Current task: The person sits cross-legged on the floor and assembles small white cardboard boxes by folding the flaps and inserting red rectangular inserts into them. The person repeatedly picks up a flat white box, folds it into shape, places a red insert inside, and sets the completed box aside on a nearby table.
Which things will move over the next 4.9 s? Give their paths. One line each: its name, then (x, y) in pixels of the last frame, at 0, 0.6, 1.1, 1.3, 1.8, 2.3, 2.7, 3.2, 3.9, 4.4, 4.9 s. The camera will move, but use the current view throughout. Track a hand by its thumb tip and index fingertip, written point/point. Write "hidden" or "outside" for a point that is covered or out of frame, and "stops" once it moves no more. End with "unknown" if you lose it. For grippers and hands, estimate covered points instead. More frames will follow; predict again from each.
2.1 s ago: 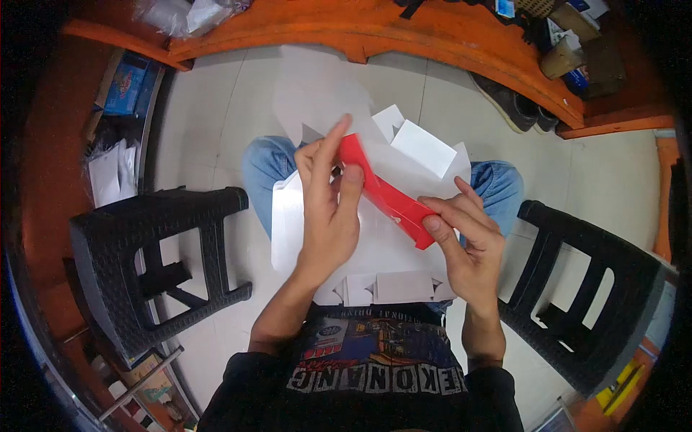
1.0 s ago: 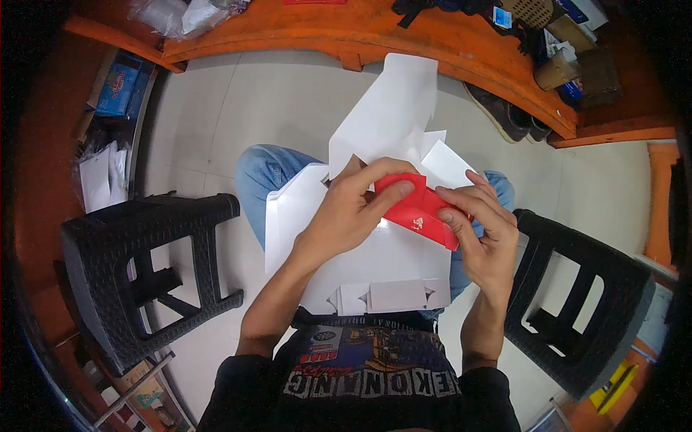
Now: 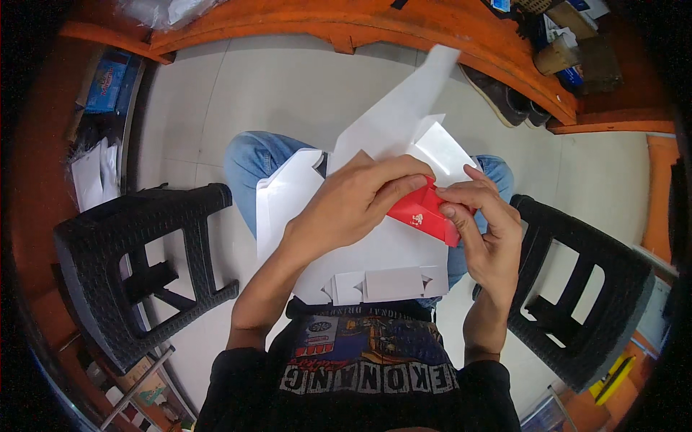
red and white cardboard box: (416, 178) (433, 175) (443, 149) (379, 119) (402, 163) (427, 156) (393, 148) (394, 151) (425, 104) outside outside
red and white cardboard box: hidden hidden hidden hidden (355, 244) (355, 244) (355, 244) (355, 244) (355, 244) (355, 244) (363, 218)
left hand: (408, 183)/(415, 180) (418, 233)/(436, 169) (427, 207)/(383, 153) (368, 189)/(361, 161) (348, 239)/(373, 211) (386, 195)/(391, 190) (372, 170)/(366, 169) (364, 175)/(355, 179) (381, 147)/(371, 92) (393, 272)/(405, 232) (391, 298)/(389, 287)
right hand: (447, 207)/(441, 197) (433, 217)/(439, 197) (477, 237)/(447, 144) (370, 241)/(372, 153) (381, 213)/(369, 200) (413, 201)/(400, 183) (498, 268)/(518, 242) (414, 160)/(422, 127) (417, 162)/(433, 114) (407, 130)/(423, 90) (429, 220)/(452, 188)

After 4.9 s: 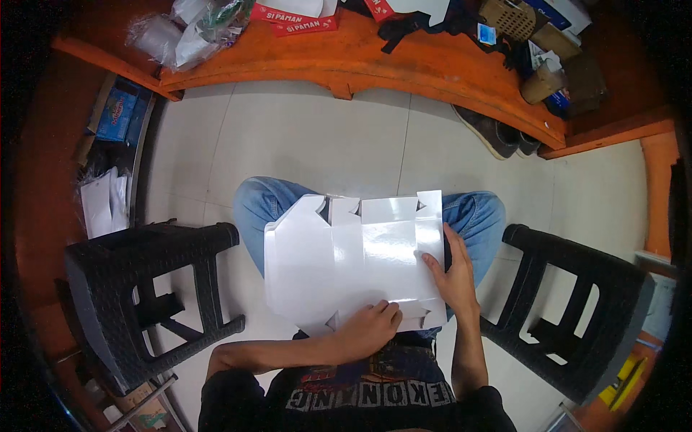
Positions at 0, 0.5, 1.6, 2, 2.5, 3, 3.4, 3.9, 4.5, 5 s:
red and white cardboard box: (362, 259) (385, 270) (391, 270) (362, 270) (361, 231) (369, 219) (377, 211) (387, 212) (416, 214) (378, 184)
left hand: (392, 331)/(390, 320) (379, 279)/(378, 277) (366, 352)/(371, 334) (366, 314)/(363, 303) (367, 304)/(356, 271) (350, 237)/(344, 213) (365, 240)/(370, 224) (370, 242)/(386, 226) (400, 299)/(331, 220) (350, 247)/(338, 211)
right hand: (426, 256)/(447, 225) (472, 291)/(468, 248) (423, 294)/(419, 283) (438, 290)/(435, 282) (477, 268)/(475, 262) (398, 255)/(398, 241) (399, 252)/(394, 237) (401, 259)/(395, 237) (441, 264)/(441, 238) (371, 270)/(353, 227)

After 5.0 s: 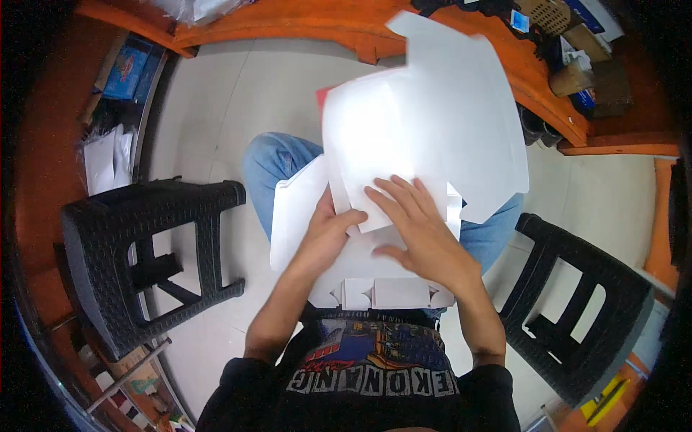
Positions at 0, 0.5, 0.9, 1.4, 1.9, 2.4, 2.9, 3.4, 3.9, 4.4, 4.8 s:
red and white cardboard box: (405, 146) (420, 163) (426, 162) (396, 159) (383, 157) (392, 160) (508, 39) stops
red and white cardboard box: (357, 259) (357, 259) (357, 259) (357, 259) (357, 259) (357, 259) (357, 259) (378, 231) (389, 228) (367, 227) (364, 231)
left hand: (366, 213)/(355, 175) (373, 224)/(391, 212) (396, 204)/(406, 190) (359, 187)/(353, 185) (377, 211)/(373, 200) (378, 206)/(374, 188) (391, 296)/(401, 260) (386, 303)/(390, 291) (400, 284)/(404, 276) (378, 282)/(381, 270) (365, 282)/(367, 267)
right hand: (385, 239)/(372, 191) (414, 211)/(408, 201) (413, 211)/(412, 203) (452, 225)/(460, 196) (391, 189)/(386, 170) (382, 214)/(393, 173) (468, 18)/outside (427, 248)/(436, 216) (435, 284)/(433, 277) (437, 278)/(434, 270) (437, 281)/(429, 271)

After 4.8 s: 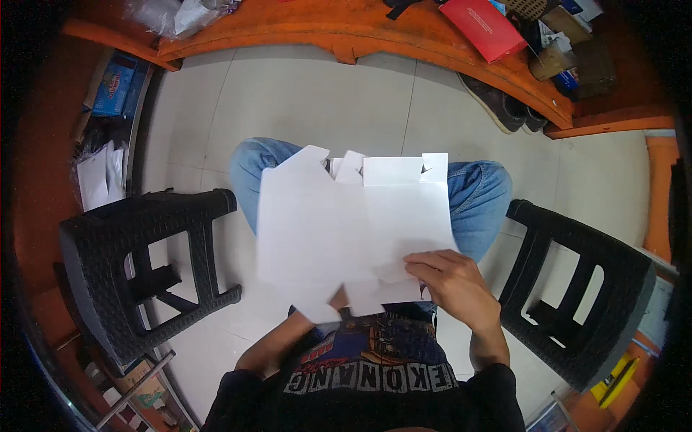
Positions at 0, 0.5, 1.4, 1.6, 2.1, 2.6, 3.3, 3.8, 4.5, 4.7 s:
red and white cardboard box: (351, 227) (372, 142) (363, 177) (367, 185) (404, 191) (411, 195) (430, 202) (439, 209) (445, 166) (414, 169)
left hand: (359, 279)/(360, 264) (360, 257)/(338, 210) (339, 214)/(328, 204) (352, 226)/(335, 215) (382, 251)/(387, 231) (385, 236)/(390, 226) (415, 225)/(414, 221) (423, 239)/(433, 223) (407, 230)/(382, 181) (377, 229)/(372, 187)
right hand: (429, 273)/(419, 263) (442, 252)/(425, 233) (396, 240)/(396, 230) (404, 235)/(405, 220) (398, 255)/(398, 234) (410, 258)/(422, 225) (447, 245)/(454, 224) (435, 253)/(437, 227) (404, 249)/(427, 179) (398, 256)/(397, 203)

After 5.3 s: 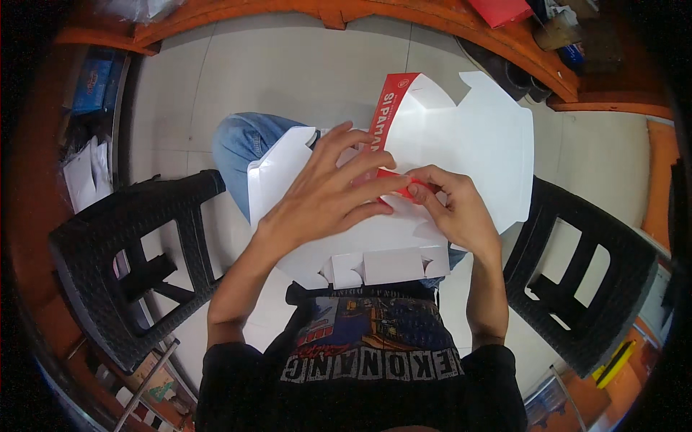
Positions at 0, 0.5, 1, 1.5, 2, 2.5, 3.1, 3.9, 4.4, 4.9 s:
red and white cardboard box: (438, 146) (451, 144) (412, 134) (391, 131) outside outside hidden hidden hidden hidden
red and white cardboard box: (362, 238) (362, 238) (362, 238) (362, 238) (362, 238) (362, 238) (381, 196) (389, 171) (381, 159) (366, 158)
left hand: (379, 206)/(402, 186) (410, 197)/(419, 179) (388, 164)/(373, 164) (388, 178)/(382, 171) outside (377, 108)/(387, 61) (390, 237)/(401, 177) (368, 211)/(369, 205) (381, 203)/(384, 199) (385, 206)/(391, 206)
right hand: (417, 186)/(408, 179) (444, 192)/(439, 170) (447, 179)/(454, 147) (406, 176)/(398, 149) (419, 175)/(474, 124) (409, 206)/(451, 177) (440, 212)/(448, 198) (447, 228)/(449, 190) (414, 213)/(413, 204) (406, 220)/(400, 208)

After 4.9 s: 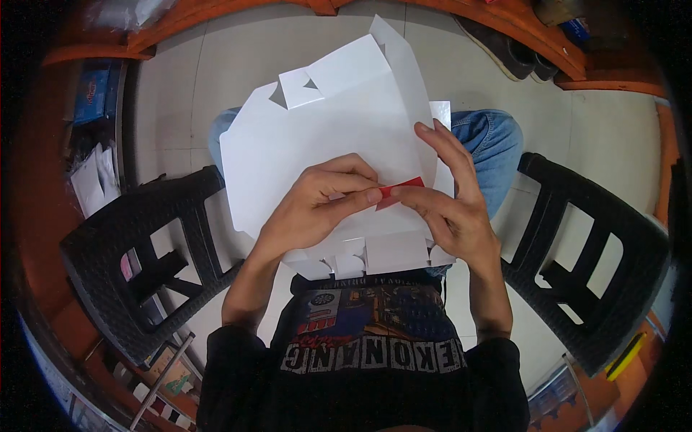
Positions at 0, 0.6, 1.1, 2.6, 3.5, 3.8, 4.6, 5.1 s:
red and white cardboard box: (335, 146) (337, 125) (380, 110) (363, 102) (420, 67) hidden (391, 93) (416, 105)
left hand: (378, 194)/(387, 193) (363, 303)/(378, 283) (357, 141)/(361, 129) (365, 140)/(362, 126) (392, 194)/(400, 152) (417, 206)/(364, 117) (335, 168)/(321, 115) (382, 160)/(377, 149)
right hand: (403, 208)/(395, 195) (426, 175)/(422, 167) (418, 160)/(412, 151) (422, 175)/(406, 160) (416, 177)/(414, 162) (463, 170)/(466, 116) (409, 163)/(397, 149) (405, 160)/(395, 146)

